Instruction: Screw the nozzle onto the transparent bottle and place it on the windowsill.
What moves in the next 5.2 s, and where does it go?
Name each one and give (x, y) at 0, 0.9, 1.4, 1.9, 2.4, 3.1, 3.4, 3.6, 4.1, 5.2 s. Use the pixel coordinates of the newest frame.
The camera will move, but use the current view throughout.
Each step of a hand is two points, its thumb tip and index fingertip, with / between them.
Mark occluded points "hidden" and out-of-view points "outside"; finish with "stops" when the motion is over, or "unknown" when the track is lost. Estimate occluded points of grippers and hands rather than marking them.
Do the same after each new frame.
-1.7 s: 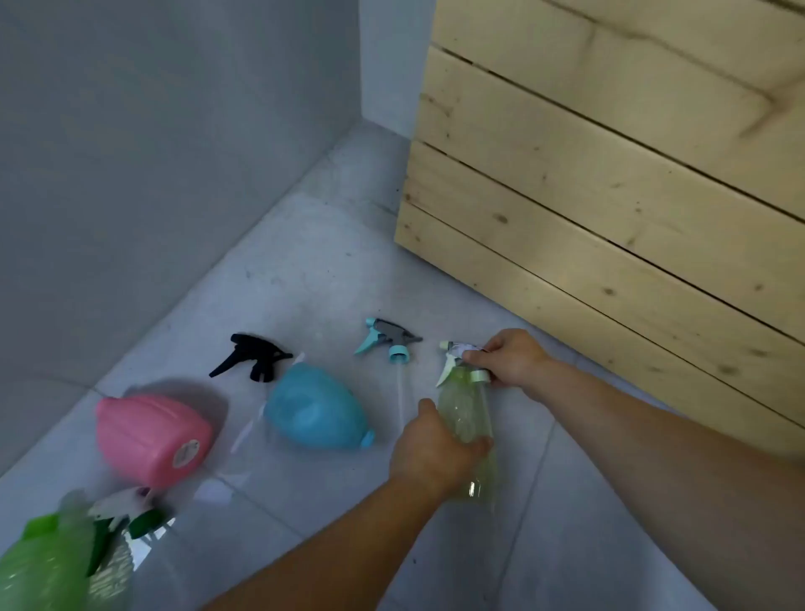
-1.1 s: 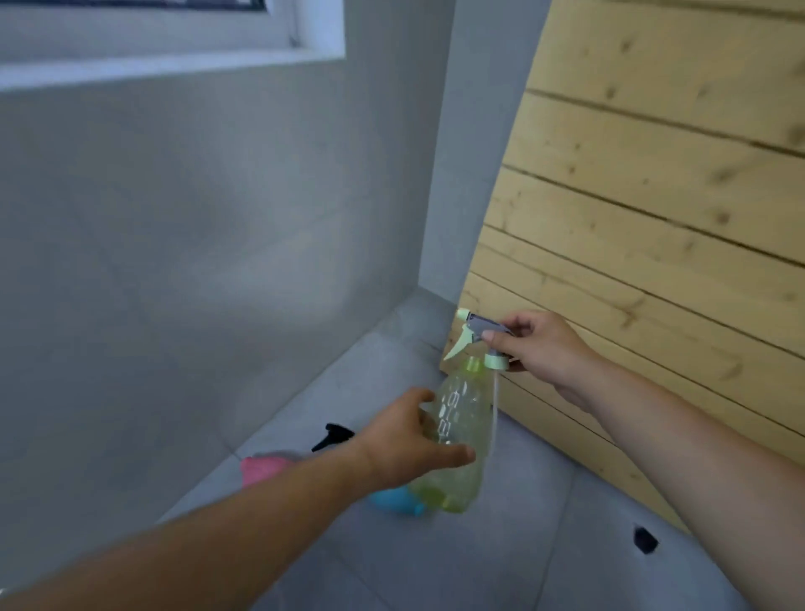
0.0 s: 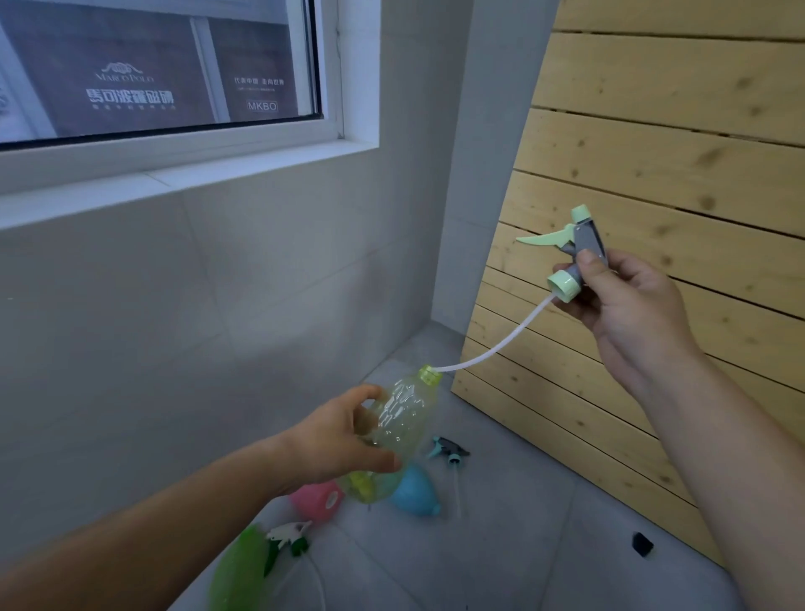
transparent yellowish bottle: (394, 432) (414, 425) (417, 415) (423, 419) (422, 407) (430, 409) (428, 406) (428, 401) (429, 401) (427, 394)
grey and light green spray nozzle: (580, 244) (484, 309) (492, 300) (493, 300) (491, 299) (491, 302) (491, 301) (493, 298) (492, 299) (464, 277)
left hand: (396, 471)/(390, 407) (416, 411)/(432, 407) (420, 392)/(434, 403) (427, 399)/(436, 399) (428, 392)/(439, 381) (439, 407)/(437, 382) (440, 407)/(435, 378) (441, 403)/(432, 374) (444, 404)/(433, 371) (444, 378)/(426, 375)
right hand: (580, 254)/(567, 255) (473, 349)/(466, 320) (481, 344)/(476, 311) (469, 331)/(466, 316) (471, 323)/(466, 309) (467, 324)/(467, 310) (466, 320)/(467, 311) (469, 318)/(468, 307) (465, 312)/(466, 311) (462, 307)/(447, 312)

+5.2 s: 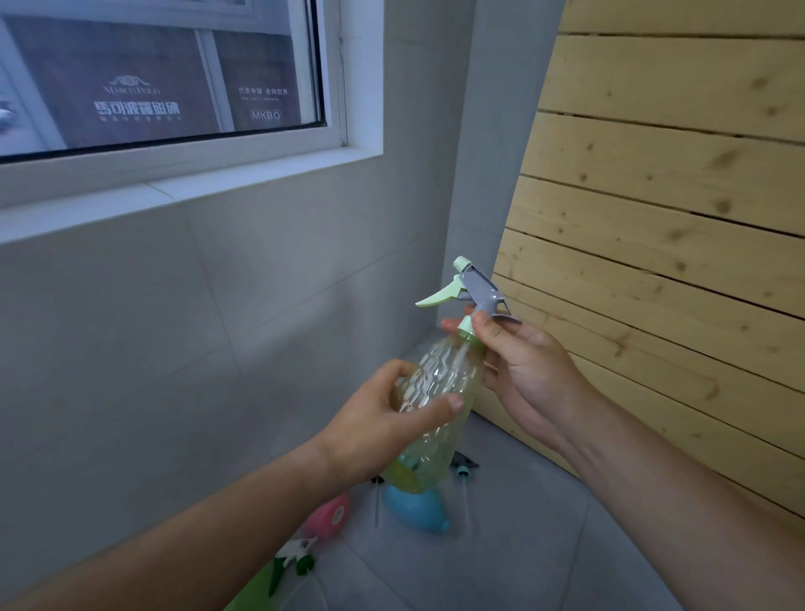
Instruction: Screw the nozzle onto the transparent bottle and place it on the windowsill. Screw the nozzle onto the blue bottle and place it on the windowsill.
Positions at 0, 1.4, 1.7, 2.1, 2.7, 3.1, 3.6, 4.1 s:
transparent yellowish bottle: (438, 411) (318, 118) (318, 117) (315, 111) stops
grey and light green spray nozzle: (475, 289) (292, 6) stops
blue bottle: (419, 508) (419, 508) (419, 508) (419, 508) (419, 508) (427, 499) (429, 481) (399, 417)
grey and blue spray nozzle: (464, 465) (464, 465) (464, 465) (464, 465) (464, 465) (455, 456) (455, 459) (471, 360)
left hand: (455, 393)/(436, 389) (316, 110)/(303, 107) (317, 109)/(291, 107) (324, 134)/(308, 132) (435, 468)/(412, 457) (430, 523)/(429, 471) (431, 509)/(413, 473) (416, 427)/(388, 401)
right hand: (472, 318)/(456, 323) (331, 85)/(319, 92) (329, 95)/(323, 101) (382, 170)/(385, 173) (455, 439)/(460, 450) (449, 459)/(463, 456) (456, 464)/(466, 469) (472, 373)/(474, 371)

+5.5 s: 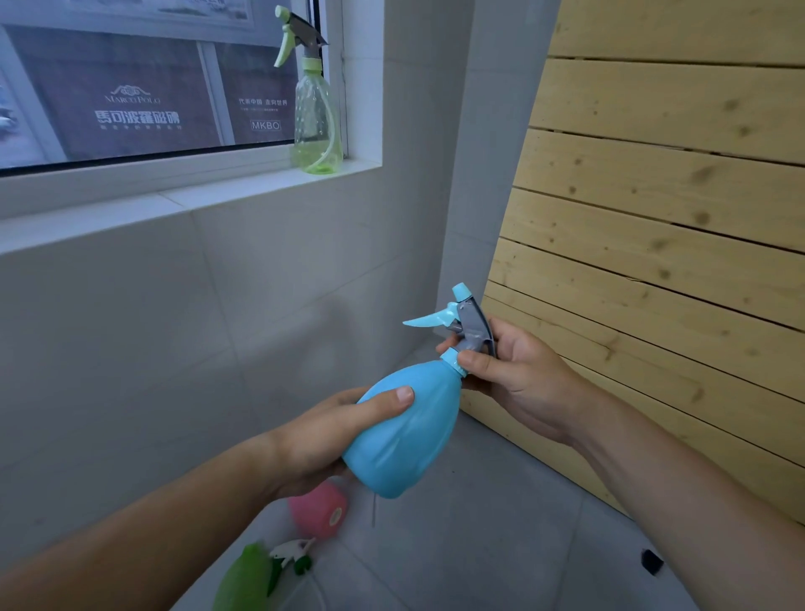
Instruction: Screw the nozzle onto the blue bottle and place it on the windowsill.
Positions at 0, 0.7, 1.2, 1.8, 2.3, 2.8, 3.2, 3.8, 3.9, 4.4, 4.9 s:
blue bottle: (405, 427) (418, 430) (429, 440) (435, 434) (423, 427) (421, 420) (423, 431) (295, 210) (288, 175) (261, 144) (267, 144)
grey and blue spray nozzle: (467, 319) (460, 332) (452, 334) (453, 322) (450, 307) (452, 305) (439, 309) (243, 66) (229, 29) (211, 32) (214, 38)
left hand: (418, 400)/(424, 406) (440, 455)/(409, 397) (450, 437)/(422, 397) (443, 423)/(435, 404) (436, 411)/(443, 405) (448, 416)/(424, 385) (415, 399)/(426, 399) (268, 194)/(277, 179) (258, 154)/(262, 137) (241, 130)/(236, 127) (246, 133)/(233, 127)
right hand: (458, 355)/(445, 331) (449, 347)/(441, 346) (443, 348)/(440, 355) (454, 337)/(446, 342) (455, 329)/(439, 327) (453, 328)/(440, 325) (452, 327)/(431, 324) (310, 202)/(313, 172) (295, 159)/(298, 131) (267, 134)/(273, 117) (273, 137)/(286, 118)

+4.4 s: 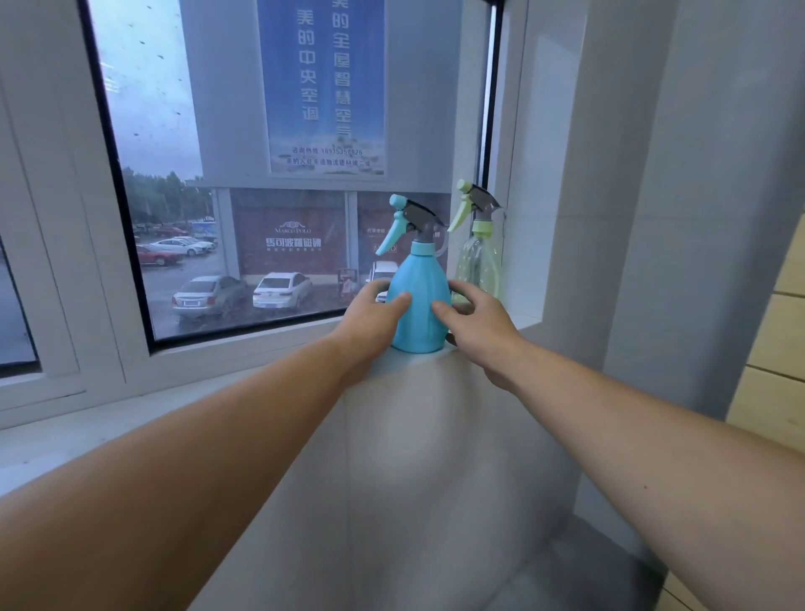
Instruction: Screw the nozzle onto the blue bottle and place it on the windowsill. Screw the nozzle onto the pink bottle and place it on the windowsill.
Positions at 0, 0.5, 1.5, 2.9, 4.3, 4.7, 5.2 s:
grey and blue spray nozzle: (414, 218) (414, 225) hidden hidden (459, 249) stops
left hand: (407, 296)/(400, 289) (411, 298)/(395, 288) outside outside outside outside outside
right hand: (436, 302)/(441, 281) (440, 303)/(452, 280) outside outside outside outside outside

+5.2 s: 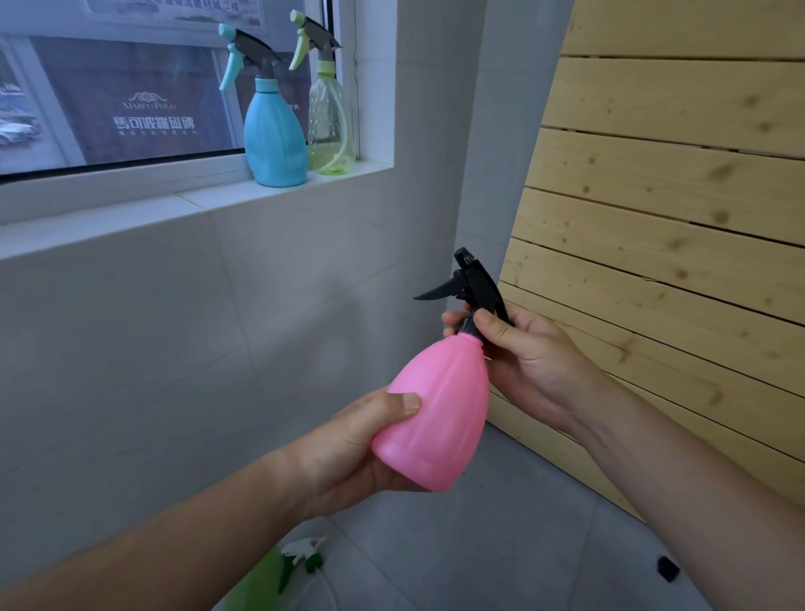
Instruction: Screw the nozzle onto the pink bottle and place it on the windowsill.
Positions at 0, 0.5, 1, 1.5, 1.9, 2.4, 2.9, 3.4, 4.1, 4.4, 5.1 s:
pink bottle: (435, 412) (440, 415) (443, 429) (442, 432) (448, 431) (446, 436) (441, 432) (435, 425) (433, 428) (415, 401) (235, 198)
black spray nozzle: (473, 285) (459, 306) (435, 315) (429, 317) (435, 322) (431, 325) (426, 313) (431, 301) (437, 303) (413, 283) (237, 86)
left hand: (433, 426)/(453, 399) (452, 417)/(443, 388) (479, 442)/(429, 400) (481, 429)/(434, 400) (480, 425)/(439, 401) (478, 420)/(443, 401) (442, 391)/(447, 398) (448, 394)/(446, 388) (452, 402)/(440, 378) (424, 371)/(417, 353) (221, 176)/(214, 167)
right hand: (477, 313)/(457, 306) (457, 332)/(456, 330) (434, 339)/(441, 350) (430, 345)/(438, 358) (431, 344)/(440, 359) (430, 344)/(444, 364) (434, 340)/(436, 354) (438, 331)/(437, 345) (443, 325)/(433, 333) (445, 317)/(426, 331) (244, 165)/(239, 143)

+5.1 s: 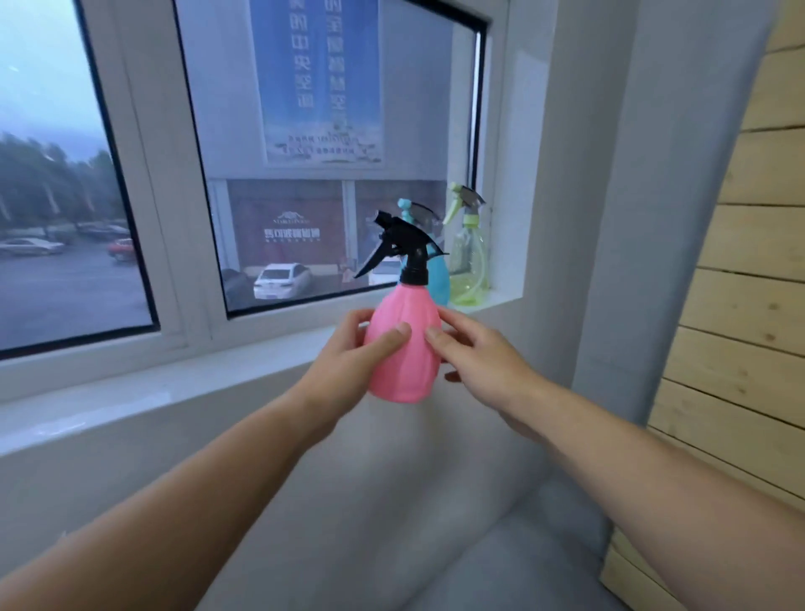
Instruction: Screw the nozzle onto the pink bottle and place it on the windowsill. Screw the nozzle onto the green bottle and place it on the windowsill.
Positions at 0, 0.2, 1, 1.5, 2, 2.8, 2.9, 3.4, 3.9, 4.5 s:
pink bottle: (404, 344) (370, 304) (361, 293) stops
black spray nozzle: (402, 241) (367, 214) (351, 219) stops
white and green spray nozzle: outside outside outside outside outside outside outside outside (565, 538) (762, 479)
left hand: (400, 329)/(389, 316) (369, 292)/(356, 280) (363, 280)/(340, 272) (359, 299)/(333, 289) (430, 555)/(419, 560) outside outside outside outside/(465, 577) outside/(520, 572)
right hand: (424, 322)/(417, 301) (386, 285)/(390, 274) (374, 283)/(376, 273) (423, 329)/(425, 325) (464, 580)/(466, 581) outside outside outside (554, 555)/(562, 551) (727, 489)/(723, 481)

